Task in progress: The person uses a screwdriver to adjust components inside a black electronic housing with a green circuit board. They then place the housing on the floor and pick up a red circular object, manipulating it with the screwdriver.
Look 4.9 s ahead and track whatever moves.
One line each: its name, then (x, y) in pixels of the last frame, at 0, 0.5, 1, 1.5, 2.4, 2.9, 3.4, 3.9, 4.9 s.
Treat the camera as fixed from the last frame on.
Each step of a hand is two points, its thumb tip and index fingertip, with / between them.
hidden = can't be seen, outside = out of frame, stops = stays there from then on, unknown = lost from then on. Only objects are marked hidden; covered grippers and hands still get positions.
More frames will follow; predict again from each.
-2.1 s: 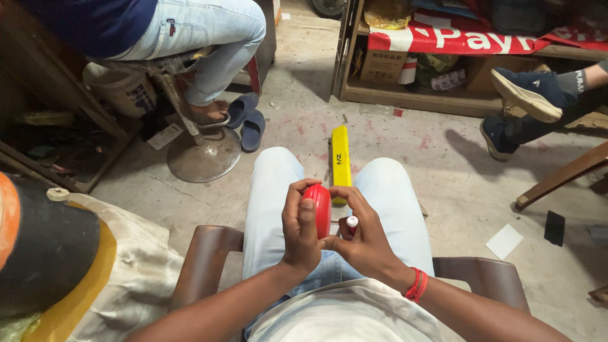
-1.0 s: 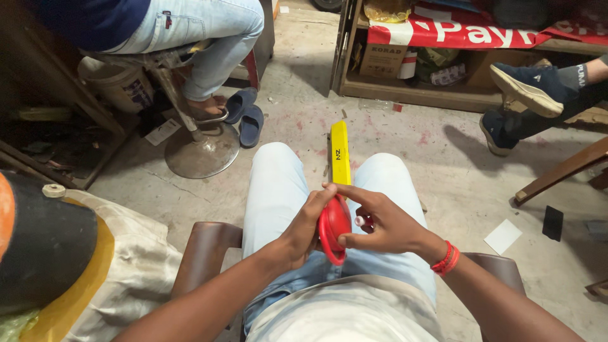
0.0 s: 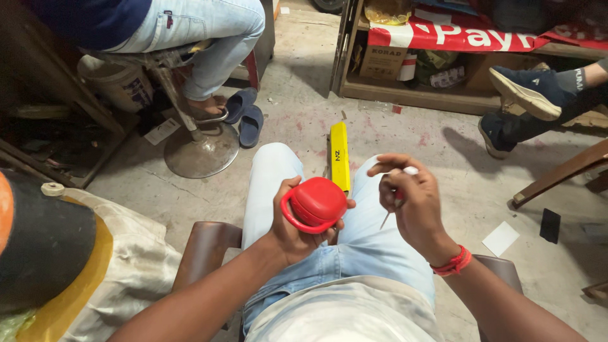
red portable speaker with loop handle: (317, 201) (312, 198) (309, 197) (304, 193) (297, 192) (296, 192) (308, 202) (342, 196) (345, 211)
small red screwdriver with white cap: (398, 195) (387, 195) (378, 203) (347, 213) hidden hidden (365, 213) hidden hidden
left hand: (299, 176)/(342, 191) (289, 176)/(337, 186) (287, 176)/(327, 181) (283, 171)/(317, 172) (269, 175)/(308, 168) (267, 174)/(307, 167) (287, 175)/(328, 191) (315, 184)/(354, 204) (341, 212)/(353, 183)
right hand: (394, 178)/(380, 165) (420, 179)/(393, 186) (371, 206)/(366, 203) (357, 224)/(343, 209) (340, 227)/(324, 199) (338, 224)/(323, 196) (345, 219)/(346, 189) (347, 203)/(347, 180) (348, 216)/(347, 187)

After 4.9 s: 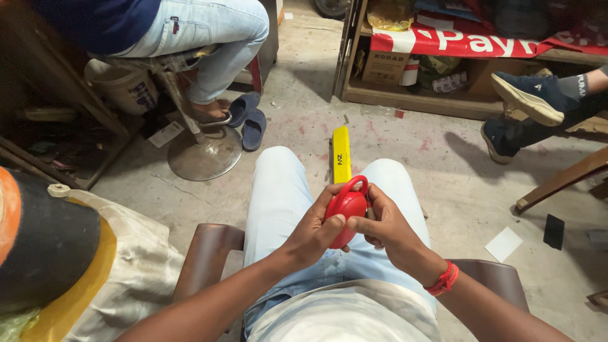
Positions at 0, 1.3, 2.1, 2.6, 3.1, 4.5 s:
red portable speaker with loop handle: (346, 216) (347, 207) (349, 207) (352, 209) (343, 200) (334, 227)
small red screwdriver with white cap: hidden (375, 228) hidden hidden (372, 204) hidden
left hand: (342, 216)/(355, 188) (365, 235)/(337, 176) (355, 235)/(341, 175) (354, 235)/(346, 178) (355, 224)/(331, 168) (313, 191)/(344, 189)
right hand: (349, 221)/(348, 192) (358, 208)/(345, 188) (363, 211)/(354, 183) (368, 211)/(357, 187) (368, 211)/(354, 181) (328, 258)/(329, 196)

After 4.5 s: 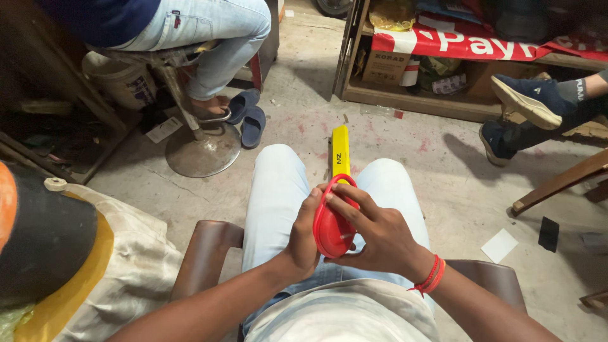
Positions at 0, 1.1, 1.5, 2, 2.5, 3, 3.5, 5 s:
red portable speaker with loop handle: (333, 226) (339, 221) (344, 234) (339, 227) (348, 249) (349, 252) (349, 252) (348, 260)
left hand: (313, 189)/(344, 188) (331, 201)/(356, 195) (327, 210)/(371, 204) (313, 193)/(360, 200) (336, 194)/(365, 207) (336, 195)/(362, 210) (336, 199)/(358, 214) (341, 198)/(358, 220)
right hand: (327, 257)/(329, 194) (403, 175)/(380, 179) (366, 186)/(338, 194) (365, 238)/(375, 188) (337, 288)/(330, 240) (340, 286)/(328, 242) (339, 286)/(328, 244) (338, 297)/(335, 251)

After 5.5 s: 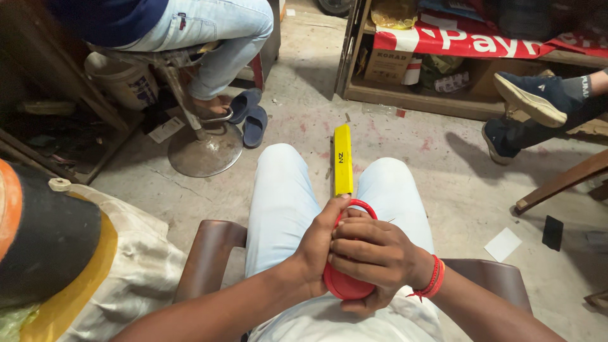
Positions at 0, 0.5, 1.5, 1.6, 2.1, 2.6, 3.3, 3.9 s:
red portable speaker with loop handle: (350, 263) (350, 264) (332, 233) (331, 233) (333, 232) (333, 232) (331, 230) (326, 230)
left hand: (342, 196)/(358, 219) (340, 200)/(355, 220) (307, 185)/(333, 197) (305, 184)/(332, 197) (306, 183)/(334, 192) (308, 183)/(338, 189) (311, 181)/(337, 190) (305, 185)/(321, 189)
right hand: (338, 299)/(333, 259) (340, 301)/(334, 258) (338, 265)/(331, 205) (339, 264)/(329, 201) (335, 269)/(329, 198) (329, 272)/(329, 198) (321, 256)/(325, 198) (317, 253)/(325, 198)

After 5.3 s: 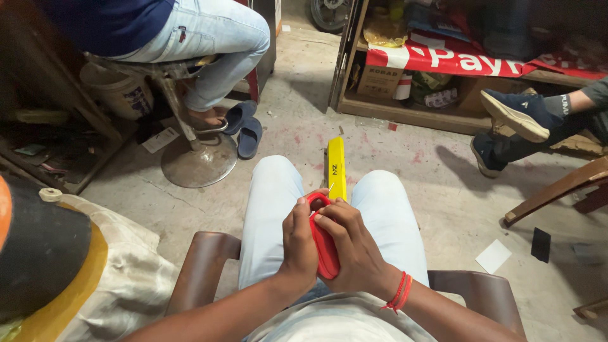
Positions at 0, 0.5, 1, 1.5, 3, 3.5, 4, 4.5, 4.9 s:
red portable speaker with loop handle: (325, 243) (328, 242) (330, 244) (324, 233) (327, 238) (329, 240) (328, 240) (324, 235) (326, 230)
small red screwdriver with white cap: (330, 191) (334, 186) (336, 189) (328, 177) hidden (334, 189) (333, 188) (323, 182) (324, 180)
left hand: (298, 200)/(327, 196) (307, 198)/(333, 194) (314, 200)/(339, 198) (302, 191)/(327, 185) (307, 196)/(331, 193) (312, 200)/(335, 199) (314, 202)/(336, 199) (307, 203)/(328, 193) (305, 216)/(328, 192)
right hand: (312, 258)/(318, 216) (318, 281)/(320, 219) (316, 282)/(325, 227) (315, 269)/(324, 223) (317, 278)/(324, 219) (321, 257)/(329, 220) (321, 247)/(328, 218) (318, 249)/(326, 211) (317, 255)/(335, 198)

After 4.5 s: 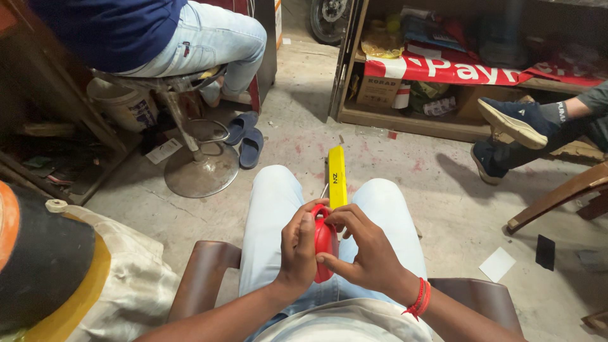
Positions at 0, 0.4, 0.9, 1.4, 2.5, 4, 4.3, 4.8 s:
red portable speaker with loop handle: (324, 246) (326, 240) (329, 243) (333, 243) (347, 225) (336, 231) (342, 234) (330, 237)
left hand: (307, 214)/(328, 204) (305, 228)/(328, 203) (315, 255)/(336, 211) (318, 236)/(335, 210) (335, 220)/(343, 215) (337, 217)/(335, 218) (343, 221)/(346, 226) (324, 213)/(330, 217)
right hand: (318, 259)/(326, 222) (317, 266)/(335, 209) (321, 267)/(338, 211) (327, 261)/(342, 210) (331, 243)/(350, 208) (337, 238)/(343, 216) (334, 253)/(338, 214) (353, 222)/(335, 215)

